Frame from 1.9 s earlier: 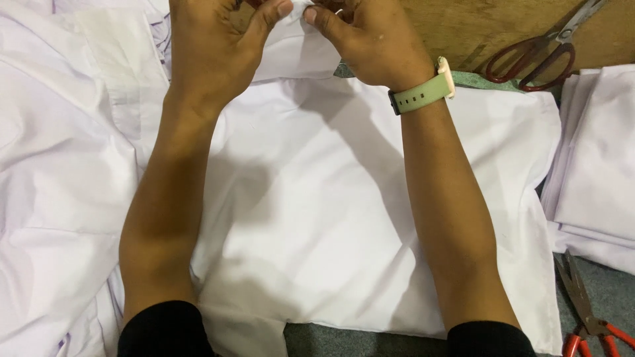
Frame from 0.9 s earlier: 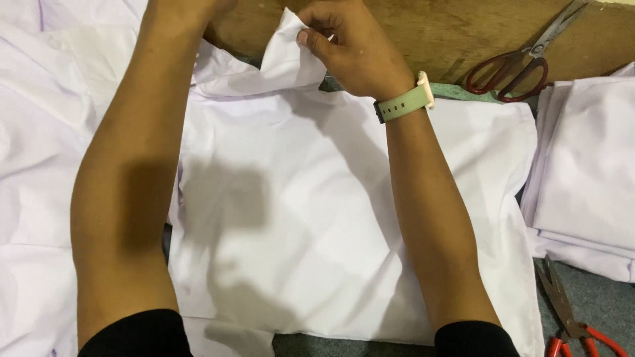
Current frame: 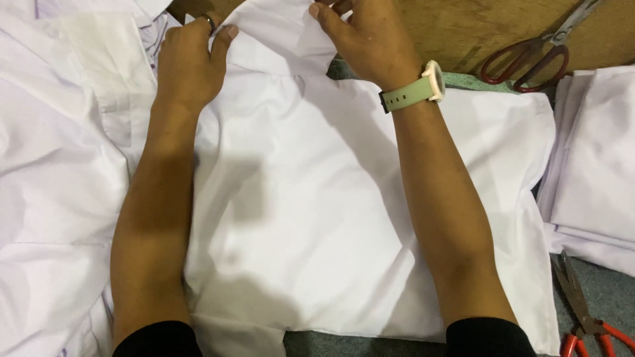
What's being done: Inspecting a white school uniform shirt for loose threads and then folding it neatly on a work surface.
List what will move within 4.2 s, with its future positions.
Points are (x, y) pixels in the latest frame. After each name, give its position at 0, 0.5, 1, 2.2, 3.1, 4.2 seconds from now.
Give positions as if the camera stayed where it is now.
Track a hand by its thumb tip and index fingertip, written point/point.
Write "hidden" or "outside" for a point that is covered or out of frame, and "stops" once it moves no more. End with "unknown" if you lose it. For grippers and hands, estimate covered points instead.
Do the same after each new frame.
white short-sleeved uniform shirt: (344, 206) (343, 206) (345, 204) (359, 202) (362, 205) (356, 203)
left hand: (229, 24)/(225, 39) (242, 36)/(224, 30) (223, 104)/(202, 74) (191, 170)/(198, 119) (170, 169)/(191, 118) (445, 117)/(446, 78)
right hand: (317, 6)/(326, 7) (276, 69)/(274, 42) (440, 96)/(444, 76) (468, 272)/(475, 220) (551, 239)/(562, 258) (554, 234)/(578, 207)

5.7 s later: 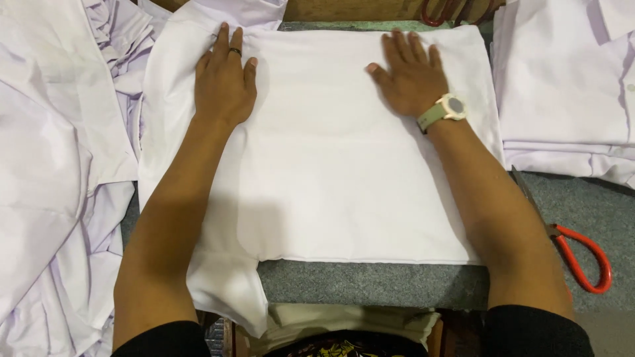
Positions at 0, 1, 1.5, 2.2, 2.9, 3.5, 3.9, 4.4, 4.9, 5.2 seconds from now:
left hand: (249, 59)/(236, 33) (188, 35)/(195, 1) (273, 94)/(265, 57) (253, 148)/(238, 113) (239, 224)/(230, 179) (266, 210)/(255, 164) (236, 198)/(223, 156) (211, 227)/(195, 184) (213, 113)/(193, 86) (225, 119)/(187, 76)
right hand: (368, 62)/(385, 33) (399, 53)/(421, 26) (364, 57)/(383, 13) (379, 158)/(387, 115) (392, 240)/(393, 183) (400, 226)/(412, 169) (438, 223)/(458, 175) (442, 229)/(461, 179) (356, 164)/(364, 109) (368, 140)/(379, 98)

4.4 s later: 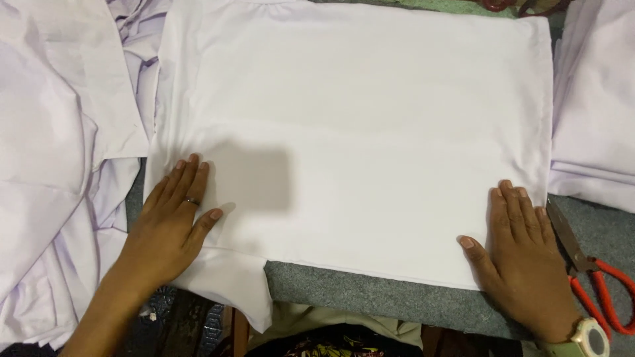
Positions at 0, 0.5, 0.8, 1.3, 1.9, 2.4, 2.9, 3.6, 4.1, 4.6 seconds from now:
left hand: (218, 213)/(204, 164) (229, 87)/(207, 52) (241, 95)/(202, 40) (340, 77)/(323, 32) (237, 13)/(252, 15) outside (299, 24)/outside (337, 54)/(324, 8) (396, 15)/(387, 12) (406, 0)/(398, 3)
right hand: (464, 243)/(494, 191) (382, 164)/(399, 101) (397, 137)/(416, 88) (404, 135)/(425, 86) (405, 134)/(430, 85) (400, 110)/(429, 88) (365, 40)/(390, 5) (469, 28)/(474, 7) (496, 27)/(502, 3) (549, 5)/(562, 14)

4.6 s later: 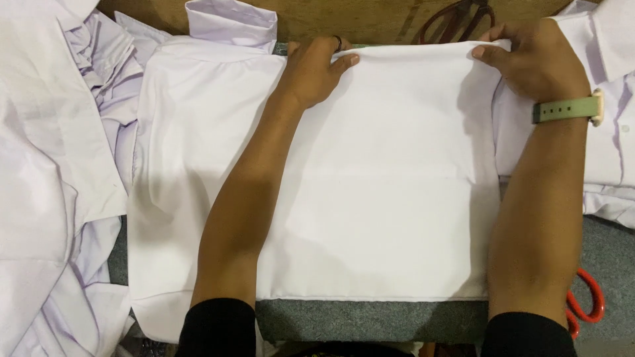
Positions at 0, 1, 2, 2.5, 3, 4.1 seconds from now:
left hand: (354, 54)/(349, 55) (387, 52)/(374, 62) (389, 46)/(395, 44) (406, 53)/(400, 55) (405, 56)/(402, 52) (351, 32)/(327, 50)
right hand: (472, 50)/(484, 56) (486, 42)/(504, 16) (492, 30)/(492, 13) (478, 38)/(478, 43) (475, 35)/(481, 31) (498, 18)/(497, 25)

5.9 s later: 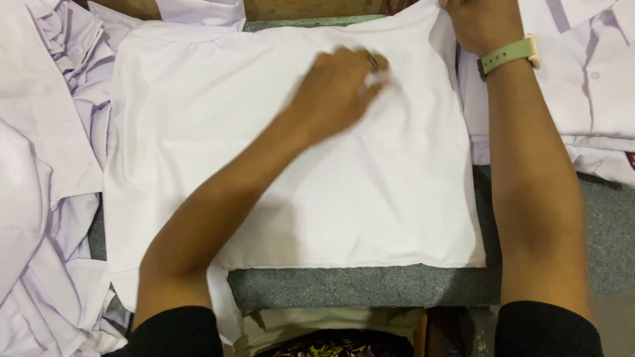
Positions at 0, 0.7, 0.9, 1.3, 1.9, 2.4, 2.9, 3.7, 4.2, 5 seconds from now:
white short-sleeved uniform shirt: hidden (291, 145) (290, 145) (289, 146) (286, 146) (281, 147) (281, 146) (279, 148) stops
left hand: (381, 88)/(379, 80) (309, 12)/(300, 17) (332, 30)/(300, 27) (315, 27)/(301, 29) (261, 11)/(236, 16) (365, 18)/(343, 6) (382, 4)/outside (402, 23)/outside (397, 96)/(423, 112) (386, 123)/(402, 125)

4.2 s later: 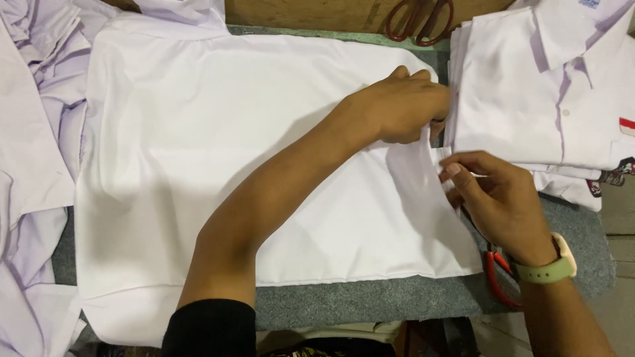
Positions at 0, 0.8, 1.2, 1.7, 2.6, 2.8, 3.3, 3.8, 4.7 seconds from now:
white short-sleeved uniform shirt: (271, 159) (270, 157) (271, 155) (269, 156) (270, 159) (269, 159) (271, 159) (276, 157) (284, 154)
left hand: (400, 116)/(423, 133) (383, 140)/(399, 143) (404, 133)/(418, 141) (444, 129)/(449, 135) (420, 51)/(415, 46) (415, 61)/(407, 55) (412, 32)/(405, 37) (420, 24)/(394, 35) (201, 63)/(180, 38)
right hand: (450, 169)/(446, 160) (450, 161)/(460, 156) (450, 159)/(444, 152) (451, 141)/(454, 151) (451, 147)/(443, 155) (447, 157)/(446, 157) (457, 156)/(470, 153) (460, 180)/(476, 165) (374, 76)/(395, 51)

